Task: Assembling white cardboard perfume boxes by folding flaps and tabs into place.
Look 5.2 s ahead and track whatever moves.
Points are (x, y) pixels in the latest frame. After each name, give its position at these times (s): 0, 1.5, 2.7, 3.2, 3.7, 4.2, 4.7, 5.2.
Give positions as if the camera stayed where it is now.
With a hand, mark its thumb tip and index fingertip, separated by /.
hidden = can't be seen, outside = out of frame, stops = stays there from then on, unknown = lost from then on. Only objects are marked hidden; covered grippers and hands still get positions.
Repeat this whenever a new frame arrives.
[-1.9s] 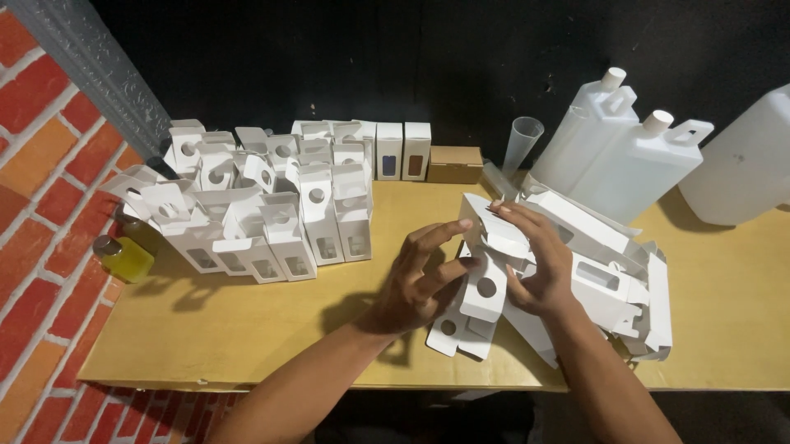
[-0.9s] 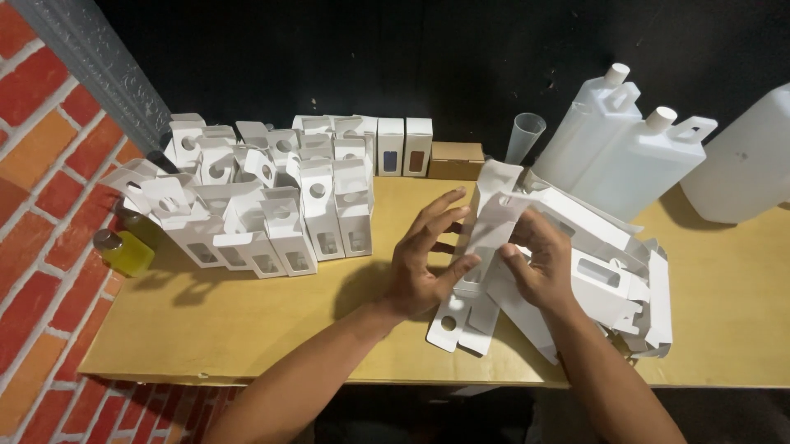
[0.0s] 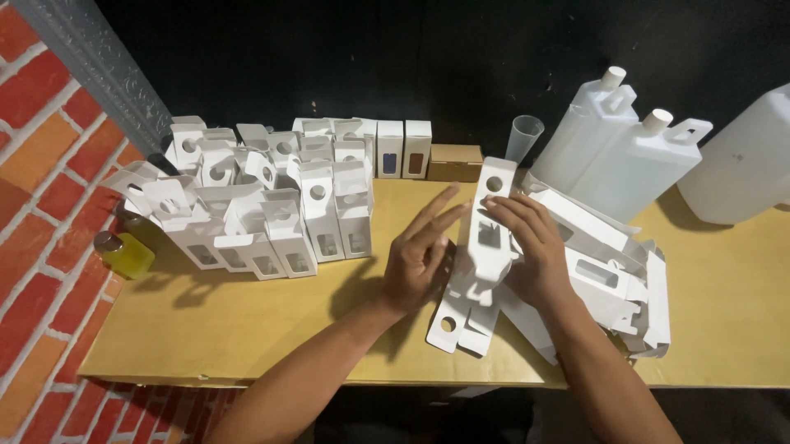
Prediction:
white cardboard perfume box with window: (489, 234) (475, 232) (466, 225) (466, 230) (475, 214) (485, 219) (493, 219) (503, 228)
left hand: (446, 238)/(469, 210) (469, 256)/(443, 208) (454, 254)/(423, 191) (457, 255)/(418, 186) (460, 245)/(426, 198) (467, 250)/(435, 212) (476, 251)/(448, 220) (486, 266)/(467, 232)
right hand: (483, 240)/(478, 201) (475, 272)/(479, 232) (499, 230)/(522, 213) (512, 231)/(516, 243) (490, 238)/(548, 203) (514, 241)/(590, 172) (526, 232)/(598, 172) (537, 237)/(584, 174)

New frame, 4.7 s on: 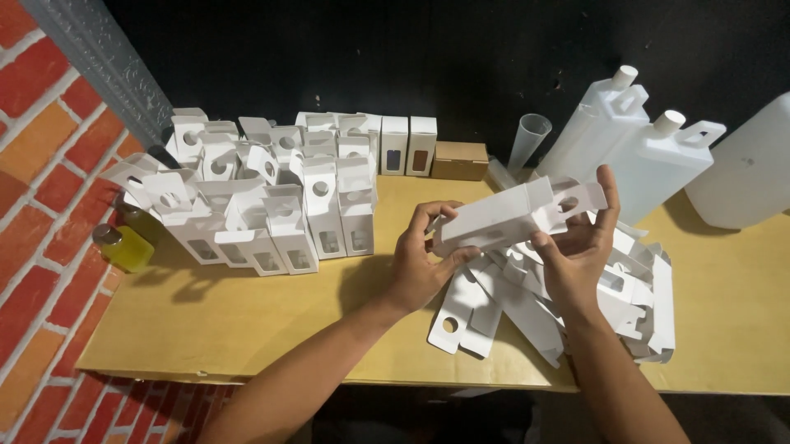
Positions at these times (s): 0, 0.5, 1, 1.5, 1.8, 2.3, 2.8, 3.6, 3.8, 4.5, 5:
white cardboard perfume box with window: (500, 220) (510, 229) (505, 219) (494, 223) (497, 230) (497, 242) (498, 245) (499, 247) (500, 247) (491, 227) (472, 246)
left hand: (482, 251)/(453, 219) (492, 267)/(473, 231) (486, 260)/(461, 223) (479, 252)/(457, 202) (482, 253)/(464, 206) (480, 252)/(468, 223) (475, 251)/(468, 224) (475, 252)/(468, 229) (473, 253)/(469, 231) (479, 252)/(452, 214) (461, 231)/(443, 213)
right hand: (534, 233)/(608, 173) (544, 239)/(593, 175) (499, 251)/(516, 199) (492, 256)/(498, 215) (492, 254)/(497, 212) (486, 258)/(500, 206) (485, 259)/(500, 207) (487, 259)/(500, 207) (488, 259)/(501, 208) (510, 252)/(509, 200) (493, 255)/(474, 231)

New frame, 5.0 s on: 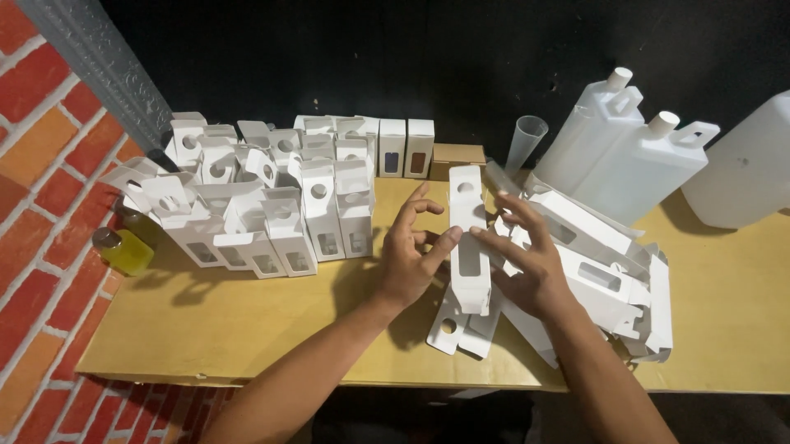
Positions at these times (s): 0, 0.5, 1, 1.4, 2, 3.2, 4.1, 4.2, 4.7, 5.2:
white cardboard perfume box with window: (469, 247) (483, 248) (489, 247) (491, 248) (493, 251) (486, 256) (478, 257) (476, 257) (474, 256) (477, 251)
left hand: (457, 232)/(441, 214) (457, 245)/(473, 213) (474, 261)/(491, 229) (469, 266)/(491, 248) (480, 269)/(496, 256) (482, 272)/(489, 260) (479, 328)/(480, 258) (471, 305)/(473, 257) (449, 257)/(478, 253) (454, 263)/(478, 239)
right hand: (491, 256)/(471, 232) (482, 251)/(479, 215) (485, 248)/(488, 214) (480, 251)/(490, 213) (476, 265)/(487, 218) (494, 250)/(492, 226) (487, 279)/(500, 272) (480, 271)/(493, 272) (478, 266)/(496, 272) (488, 272)/(488, 283)

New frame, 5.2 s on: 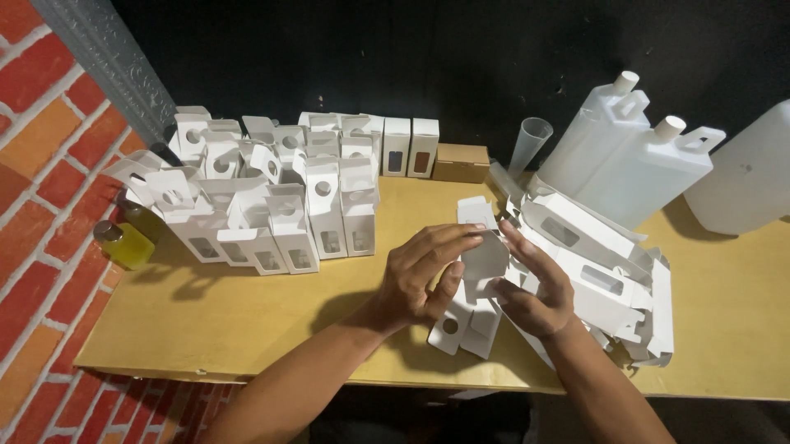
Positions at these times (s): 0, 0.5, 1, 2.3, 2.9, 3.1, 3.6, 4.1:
white cardboard perfume box with window: (483, 252) (485, 253) (491, 253) (501, 245) (511, 239) (501, 239) (499, 242) (509, 236)
left hand: (460, 263)/(484, 240) (458, 269)/(484, 242) (494, 305)/(490, 242) (492, 269)/(456, 194) (485, 257)/(491, 230) (490, 275)/(477, 219) (482, 280)/(477, 225) (494, 272)/(491, 238)
right hand: (492, 273)/(492, 284) (490, 278)/(496, 283) (487, 272)/(524, 264) (511, 277)/(557, 236) (533, 276)/(569, 213) (557, 323)/(564, 219) (513, 278)/(561, 212) (515, 267)/(556, 204)

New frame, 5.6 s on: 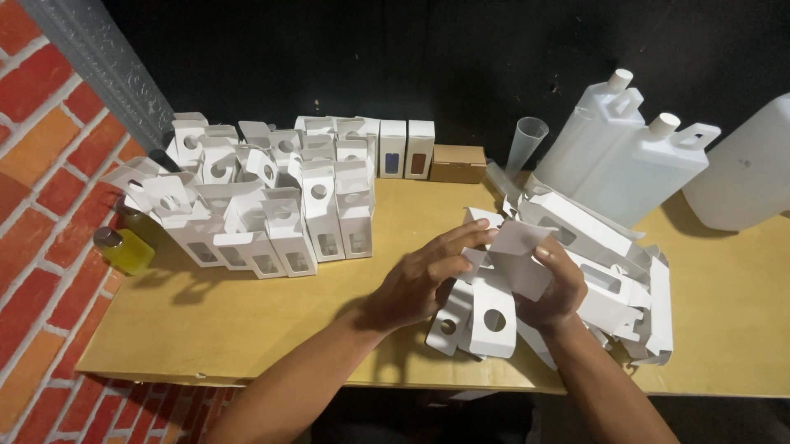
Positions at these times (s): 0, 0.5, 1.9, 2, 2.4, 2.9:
white cardboard perfume box with window: (499, 263) (493, 257) (472, 237) (470, 234) (476, 244) (488, 246)
left hand: (469, 262)/(472, 269) (472, 257)/(465, 256) (467, 253)/(439, 204) (459, 254)/(435, 200) (454, 239)/(440, 185) (468, 257)/(476, 228)
right hand: (502, 261)/(537, 253) (500, 272)/(519, 283) (518, 241)/(526, 220) (500, 240)/(503, 225) (496, 255)/(470, 248) (475, 265)/(506, 214)

